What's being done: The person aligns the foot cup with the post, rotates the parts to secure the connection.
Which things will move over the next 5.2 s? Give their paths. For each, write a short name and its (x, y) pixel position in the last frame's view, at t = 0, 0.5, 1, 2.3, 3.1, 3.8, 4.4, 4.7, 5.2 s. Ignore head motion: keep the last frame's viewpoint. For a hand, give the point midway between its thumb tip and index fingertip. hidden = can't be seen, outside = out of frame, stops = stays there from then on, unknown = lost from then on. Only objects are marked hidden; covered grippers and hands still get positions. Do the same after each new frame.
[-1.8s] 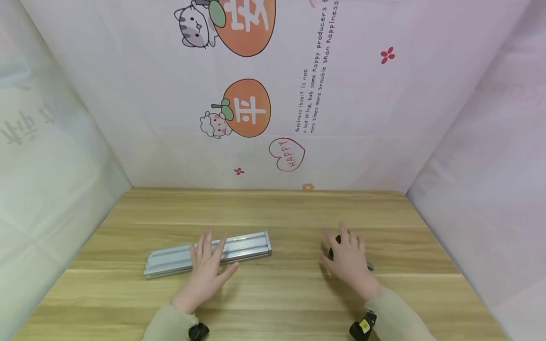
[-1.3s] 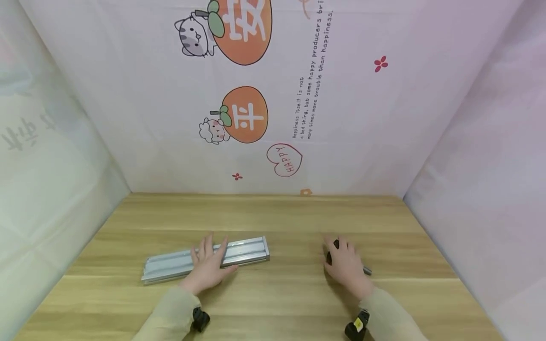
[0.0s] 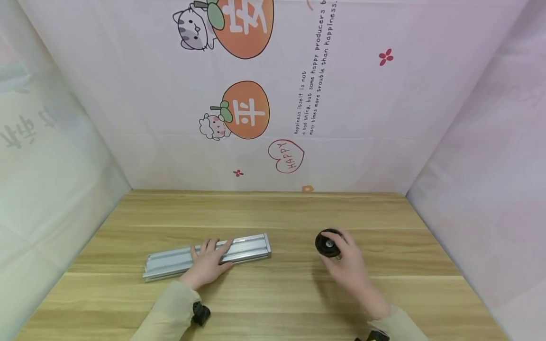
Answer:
silver aluminum profile post: (207, 257) (208, 257) (208, 257) (299, 235) stops
black foot cup with threaded stem: (329, 243) (339, 245) (346, 255) (342, 258) (359, 193) (359, 153) (345, 137) (337, 134) (321, 140)
left hand: (238, 250) (238, 252) (240, 253) (303, 233) (301, 237) stops
right hand: (325, 245) (345, 234) (356, 245) (352, 248) (370, 182) (375, 138) (353, 123) (338, 125) (317, 137)

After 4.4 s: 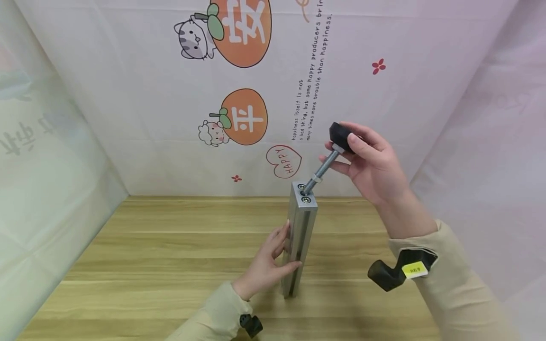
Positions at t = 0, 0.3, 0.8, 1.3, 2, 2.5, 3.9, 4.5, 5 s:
black foot cup with threaded stem: (341, 143) (334, 140) (319, 146) (315, 147) (313, 149) (315, 149) stops
right hand: (348, 130) (334, 131) (314, 143) (308, 149) (314, 143) (322, 132) (325, 138) (332, 126) (332, 130)

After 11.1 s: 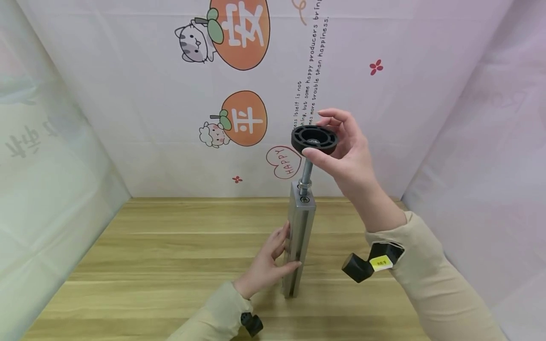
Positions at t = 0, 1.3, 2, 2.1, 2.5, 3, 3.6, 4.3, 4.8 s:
right hand: (317, 135) (329, 122) (327, 125) (326, 126) (323, 124) (323, 130) (319, 136) (332, 130) (328, 127)

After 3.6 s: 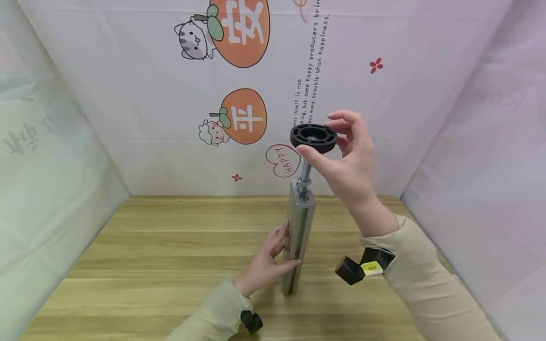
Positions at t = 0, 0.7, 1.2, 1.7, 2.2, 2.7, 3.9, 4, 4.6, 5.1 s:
right hand: (319, 134) (333, 128) (328, 125) (329, 132) (329, 133) (330, 132) (316, 139) (314, 139) (313, 141) (320, 124)

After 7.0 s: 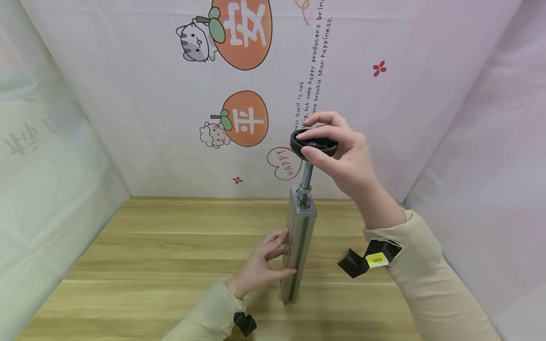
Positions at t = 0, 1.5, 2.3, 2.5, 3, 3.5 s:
right hand: (306, 146) (324, 128) (323, 136) (325, 135) (321, 134) (317, 139)

